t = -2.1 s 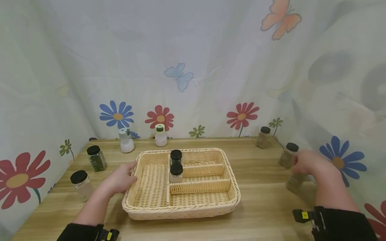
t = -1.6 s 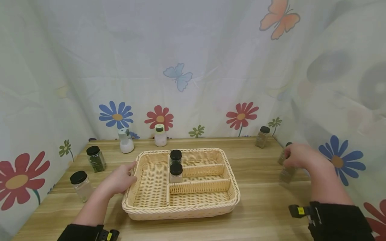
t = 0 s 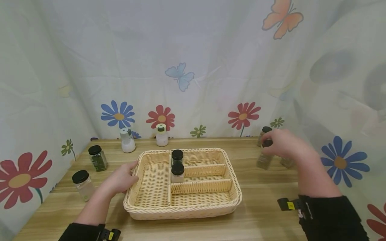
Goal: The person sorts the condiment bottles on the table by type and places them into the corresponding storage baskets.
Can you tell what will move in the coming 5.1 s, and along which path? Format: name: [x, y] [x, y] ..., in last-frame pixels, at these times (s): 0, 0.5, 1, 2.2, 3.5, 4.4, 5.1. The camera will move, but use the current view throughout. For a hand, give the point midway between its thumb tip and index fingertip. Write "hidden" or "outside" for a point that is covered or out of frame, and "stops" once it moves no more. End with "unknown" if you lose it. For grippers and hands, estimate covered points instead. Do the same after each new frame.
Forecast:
black-lidded glass spice jar: [265, 155] [255, 154] [245, 152] [226, 157] [204, 165] [186, 176] [179, 183]
right hand: [262, 147] [252, 145] [243, 143] [224, 149] [203, 157] [185, 168] [179, 175]

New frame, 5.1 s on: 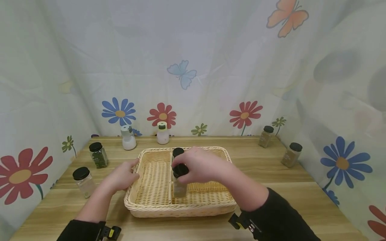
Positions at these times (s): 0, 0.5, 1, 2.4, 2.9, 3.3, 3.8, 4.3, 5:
black-lidded glass spice jar: [180, 181] [179, 187] [178, 191] stops
right hand: [180, 174] [179, 179] [179, 184] [195, 149] [228, 119] [254, 119] [278, 133] [288, 146] [288, 146]

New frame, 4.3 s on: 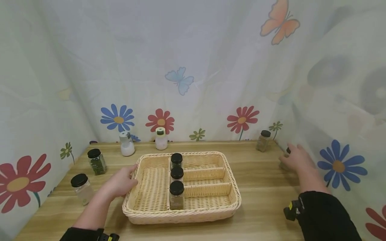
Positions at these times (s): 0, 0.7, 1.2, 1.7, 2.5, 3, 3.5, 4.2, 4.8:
black-lidded glass spice jar: [286, 161] [284, 161] [283, 162] [283, 161] [274, 153] [269, 149] [262, 145] [254, 144] [243, 144]
right hand: [285, 149] [285, 150] [285, 150] [283, 151] [274, 143] [268, 138] [262, 134] [253, 132] [242, 134]

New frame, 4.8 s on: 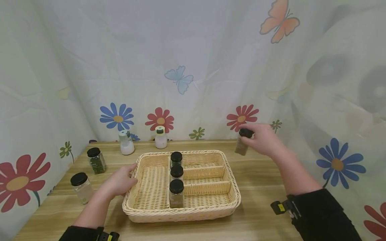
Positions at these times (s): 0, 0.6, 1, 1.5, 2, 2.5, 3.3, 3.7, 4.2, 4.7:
black-lidded glass spice jar: [243, 142] [232, 146] [227, 150] [216, 156] [206, 163] [199, 168] [195, 175] [193, 179] [192, 185] [191, 189]
right hand: [242, 133] [231, 137] [225, 140] [215, 147] [205, 155] [197, 159] [193, 165] [191, 170] [191, 176] [191, 181]

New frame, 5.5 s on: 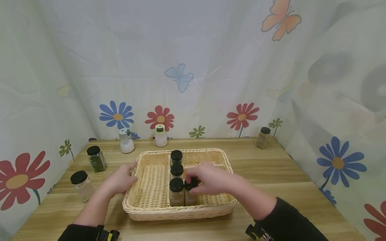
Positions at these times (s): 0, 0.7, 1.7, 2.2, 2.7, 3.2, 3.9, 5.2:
black-lidded glass spice jar: [263, 138] [263, 138] [263, 138] [263, 138] [261, 138] [260, 137] [260, 144] [258, 148]
right hand: [194, 187] [194, 188] [230, 129] [259, 126] [265, 136] [261, 139] stops

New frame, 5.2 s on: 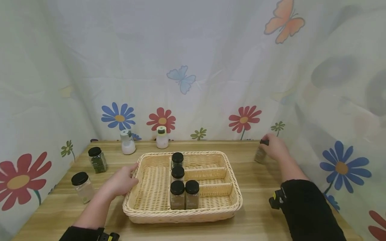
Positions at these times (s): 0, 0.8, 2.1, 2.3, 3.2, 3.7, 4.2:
black-lidded glass spice jar: [261, 151] [252, 145] [236, 148] [234, 149] [224, 159] [215, 168] [212, 174]
right hand: [262, 142] [254, 135] [238, 139] [236, 141] [226, 151] [218, 159] [213, 166]

